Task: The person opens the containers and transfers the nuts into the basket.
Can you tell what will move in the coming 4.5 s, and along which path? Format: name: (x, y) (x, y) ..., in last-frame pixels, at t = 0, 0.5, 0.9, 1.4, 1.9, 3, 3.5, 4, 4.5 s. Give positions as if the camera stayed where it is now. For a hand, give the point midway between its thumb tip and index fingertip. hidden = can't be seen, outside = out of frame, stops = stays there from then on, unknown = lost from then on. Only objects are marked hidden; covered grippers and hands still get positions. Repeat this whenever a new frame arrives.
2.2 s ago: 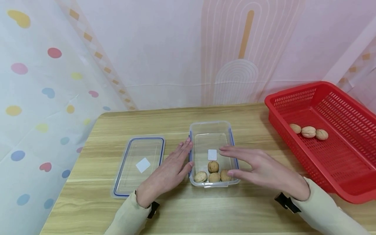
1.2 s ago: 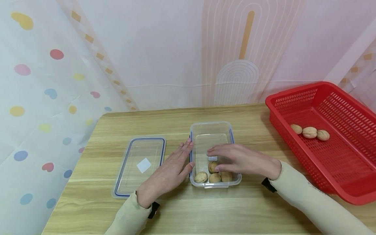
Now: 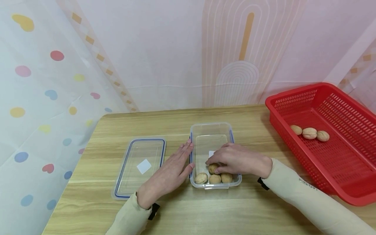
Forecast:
brown walnut: (213, 168) (214, 169) (213, 167) (215, 169) (217, 171) (237, 171) (263, 168) (289, 159) (312, 141)
right hand: (202, 168) (204, 168) (203, 168) (205, 170) (208, 170) (229, 171) (256, 168) (281, 161) (303, 142)

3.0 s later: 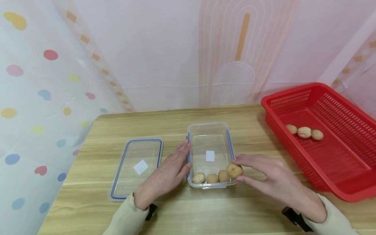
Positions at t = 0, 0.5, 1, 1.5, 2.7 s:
brown walnut: (235, 170) (261, 167) (286, 157) (307, 140) (303, 128)
right hand: (227, 170) (254, 167) (278, 160) (299, 141) (296, 127)

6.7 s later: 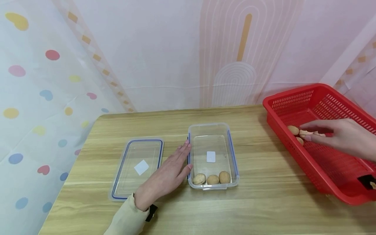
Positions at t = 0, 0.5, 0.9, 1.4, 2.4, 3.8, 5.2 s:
right hand: (293, 134) (296, 136) (290, 144) (269, 156) (216, 167) (190, 173) (189, 178)

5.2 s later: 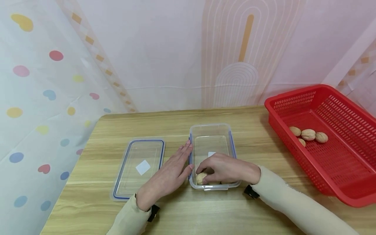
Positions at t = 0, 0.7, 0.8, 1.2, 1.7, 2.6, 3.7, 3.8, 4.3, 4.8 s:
pale walnut: (201, 178) (207, 175) (209, 175) (215, 174) (226, 171) (263, 164) (303, 150) (304, 149) (313, 141) (317, 136)
right hand: (191, 178) (197, 175) (198, 175) (205, 173) (217, 171) (254, 166) (295, 152) (296, 149) (303, 140) (306, 135)

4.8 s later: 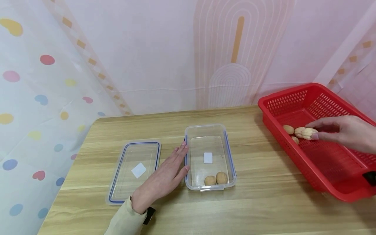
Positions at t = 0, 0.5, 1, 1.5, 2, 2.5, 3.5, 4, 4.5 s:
pale walnut: (310, 134) (309, 133) (307, 137) (308, 142) stops
right hand: (299, 133) (298, 133) (295, 136) (295, 140) (294, 142) (293, 143) (302, 129) (299, 128) (284, 137)

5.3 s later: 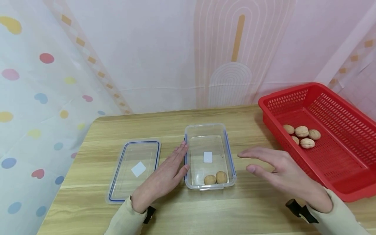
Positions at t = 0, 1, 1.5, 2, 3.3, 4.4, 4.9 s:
round tan walnut: (210, 180) (210, 180) (210, 180) (210, 180) (209, 181) (208, 171) (218, 168)
right hand: (234, 162) (205, 171) (201, 173) (200, 177) (200, 180) (200, 171) (211, 169)

